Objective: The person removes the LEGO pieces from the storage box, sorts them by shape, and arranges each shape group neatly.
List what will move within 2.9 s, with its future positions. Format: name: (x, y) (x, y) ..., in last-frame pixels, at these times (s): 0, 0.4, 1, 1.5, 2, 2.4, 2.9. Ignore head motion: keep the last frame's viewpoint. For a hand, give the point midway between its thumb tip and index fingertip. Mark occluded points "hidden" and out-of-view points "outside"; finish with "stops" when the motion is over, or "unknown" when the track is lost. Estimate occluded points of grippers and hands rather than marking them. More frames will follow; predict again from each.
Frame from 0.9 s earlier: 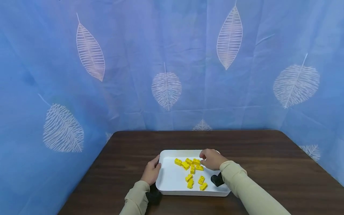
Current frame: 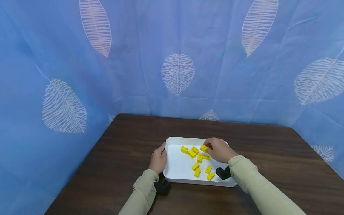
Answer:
yellow LEGO brick: (205, 148) (192, 189) (188, 200) stops
yellow LEGO brick: (195, 150) (195, 150) (195, 150) (195, 150) (195, 150) (200, 146) (205, 172)
right hand: (208, 150) (195, 190) (194, 185) (205, 146) (200, 151) (204, 147) (209, 176)

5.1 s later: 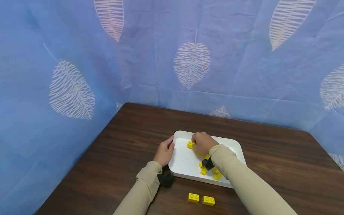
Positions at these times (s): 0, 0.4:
yellow LEGO brick: (191, 145) (212, 155)
right hand: (197, 145) (218, 158)

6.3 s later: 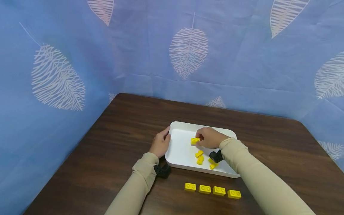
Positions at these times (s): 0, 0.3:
yellow LEGO brick: (195, 141) (216, 144)
right hand: (201, 144) (221, 147)

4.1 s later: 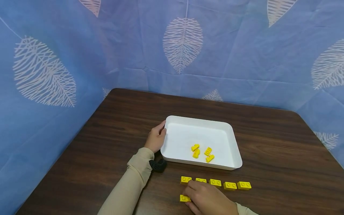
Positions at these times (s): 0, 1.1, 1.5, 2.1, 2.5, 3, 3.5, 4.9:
yellow LEGO brick: (195, 148) (195, 148) (195, 148) (194, 148) (194, 146) (197, 142) (206, 159) (202, 198)
right hand: (190, 201) (202, 153) (200, 145) (197, 146) (198, 147) (200, 145) (210, 163) (213, 180)

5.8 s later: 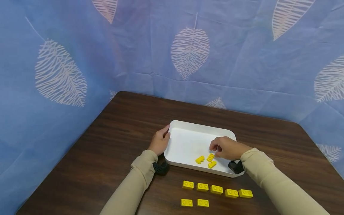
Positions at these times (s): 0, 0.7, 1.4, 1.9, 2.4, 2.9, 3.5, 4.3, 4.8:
yellow LEGO brick: (211, 157) (210, 154) (225, 174) (218, 203) (218, 205) stops
yellow LEGO brick: (212, 164) (212, 164) (212, 164) (212, 164) (212, 164) (212, 164) (212, 164) (211, 165) (222, 160)
right hand: (217, 154) (216, 156) (232, 176) (227, 209) (226, 211) (229, 188) (219, 161) (217, 167) (229, 162)

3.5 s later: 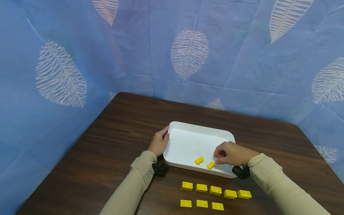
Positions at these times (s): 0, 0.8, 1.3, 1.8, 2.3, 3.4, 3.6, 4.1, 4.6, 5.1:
yellow LEGO brick: (211, 165) (211, 165) (222, 160) (240, 201) (235, 210) stops
right hand: (218, 161) (216, 167) (228, 163) (247, 205) (241, 214) (218, 160) (211, 159) (202, 164) (198, 161) (204, 159)

